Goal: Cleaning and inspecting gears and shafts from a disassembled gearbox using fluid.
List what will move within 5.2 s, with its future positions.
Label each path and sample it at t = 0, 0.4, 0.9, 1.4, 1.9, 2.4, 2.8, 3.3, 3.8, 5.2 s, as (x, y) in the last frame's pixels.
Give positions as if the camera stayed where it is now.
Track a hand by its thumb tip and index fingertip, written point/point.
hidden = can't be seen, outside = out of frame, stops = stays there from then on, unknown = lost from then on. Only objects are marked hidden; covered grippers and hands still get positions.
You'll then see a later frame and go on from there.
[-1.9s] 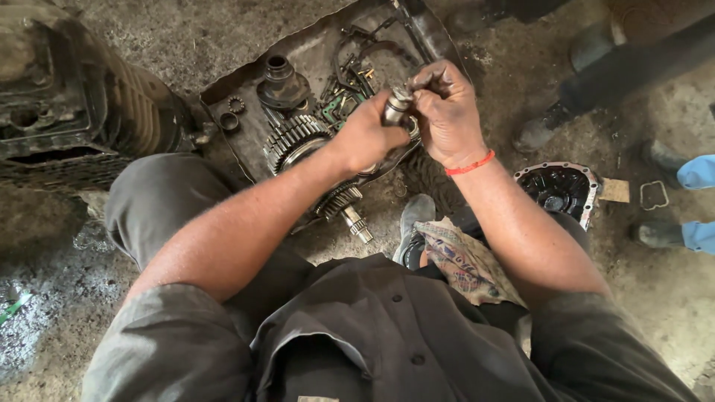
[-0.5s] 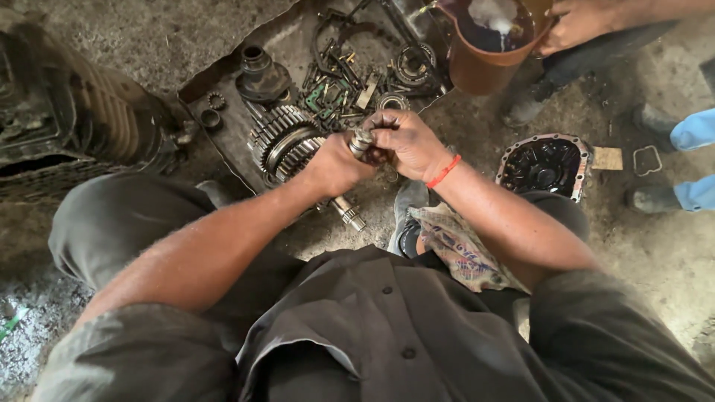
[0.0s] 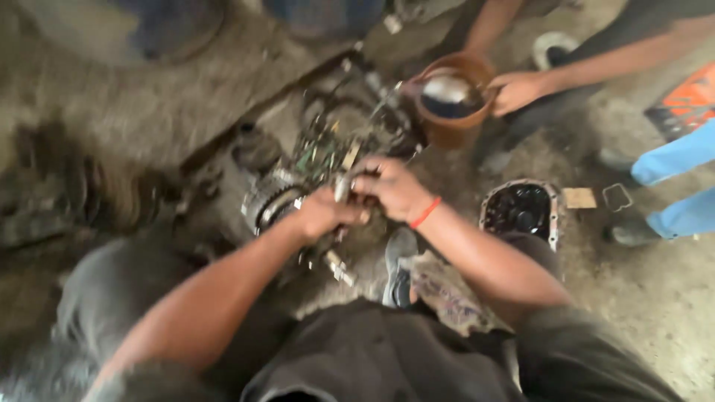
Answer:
short steel shaft: (342, 188) (350, 195) (356, 212) (359, 188) (340, 184) (330, 192) (371, 173) hidden hidden (341, 189)
left hand: (365, 220)/(371, 206) (371, 221)/(372, 208) (369, 239)/(360, 230) (376, 209)/(369, 200) (352, 184)/(346, 195) (342, 199)/(326, 183) (367, 187)/(362, 168) (343, 201)/(338, 192) (350, 220)/(358, 199) (341, 161)/(350, 170)
right hand: (357, 184)/(352, 181) (363, 190)/(356, 188) (367, 205)/(362, 202) (381, 187)/(379, 184) (396, 184)/(394, 180) (428, 175)/(426, 166) (383, 182)/(383, 166) (374, 199)/(364, 183) (382, 209)/(378, 199) (440, 165)/(440, 154)

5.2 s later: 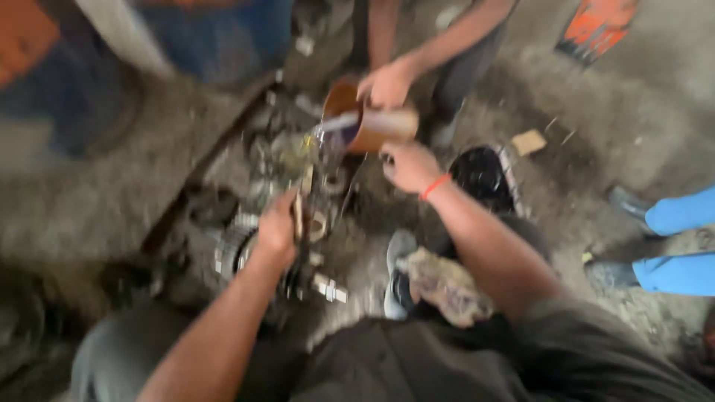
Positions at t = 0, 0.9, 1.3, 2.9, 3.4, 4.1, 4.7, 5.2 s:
short steel shaft: (298, 218) (309, 192) (278, 192) hidden hidden (277, 191) (301, 181) (305, 184)
left hand: (292, 192)/(303, 197) (315, 196)/(317, 189) (283, 192)/(286, 191) unknown
right hand: (388, 169)/(386, 159) (323, 185)/(318, 178) (342, 168)/(340, 164) (335, 164)/(338, 161) (341, 170)/(342, 164) (330, 169)/(330, 158) (316, 168)/(308, 161) (320, 180)/(316, 171)

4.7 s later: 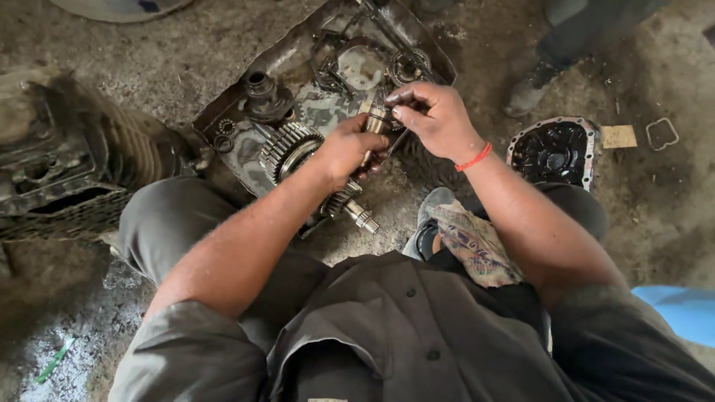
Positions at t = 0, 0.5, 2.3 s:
left hand: (385, 139)/(386, 133) (380, 144)/(379, 126) (265, 129)/(252, 141)
right hand: (398, 112)/(392, 102) (398, 127)/(397, 116) (373, 194)/(379, 188)

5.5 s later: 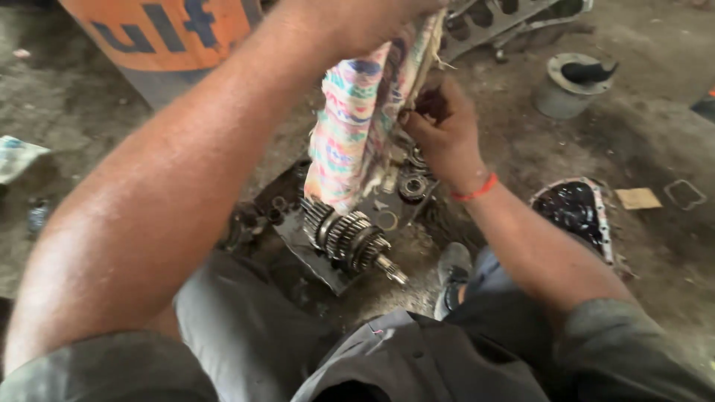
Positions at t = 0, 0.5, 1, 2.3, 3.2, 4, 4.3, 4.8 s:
colourful patterned cloth: (363, 106) (299, 123) (173, 279) (269, 331) stops
right hand: (404, 114)/(414, 95) (389, 84)/(393, 45) (373, 226)/(349, 221) (347, 227)/(349, 226) (386, 279)/(390, 277) (384, 276)/(395, 278) (384, 277)/(389, 274) (383, 275)/(389, 272)

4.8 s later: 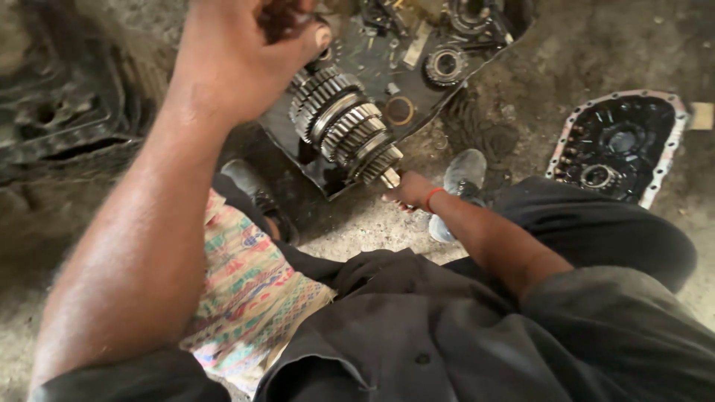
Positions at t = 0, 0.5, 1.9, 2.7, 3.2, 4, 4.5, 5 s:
long shaft with stacked gears: (344, 123) (348, 130) (375, 32) (364, 64) stops
left hand: (318, 36)/(297, 22) (327, 32)/(308, 5) (281, 3)/outside (317, 37)/(298, 2) (345, 17)/outside outside outside outside
right hand: (384, 196)/(391, 192) (390, 187)/(401, 180) (419, 41)/(418, 35) (394, 99)/(402, 95) (355, 105)/(354, 113) outside outside (397, 109)/(394, 114)

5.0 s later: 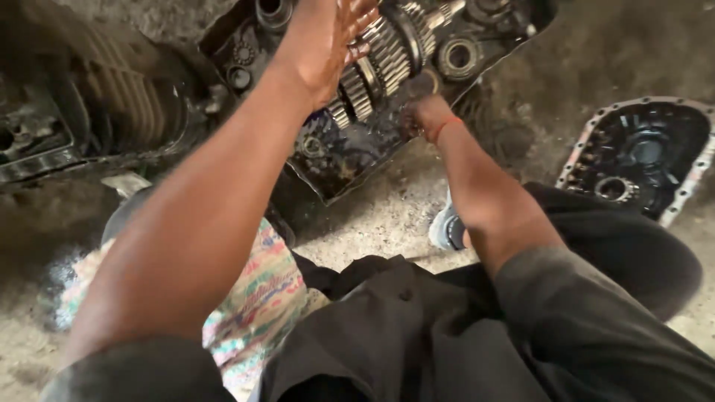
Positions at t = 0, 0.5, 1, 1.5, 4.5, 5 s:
left hand: outside outside outside/(376, 7) (389, 46)/(381, 40) (344, 73)/(315, 43) outside
right hand: (408, 109)/(404, 113) (373, 141)/(372, 147) outside/(405, 6) (336, 75)/(337, 36) (368, 156)/(371, 149) (337, 40)/(312, 22)

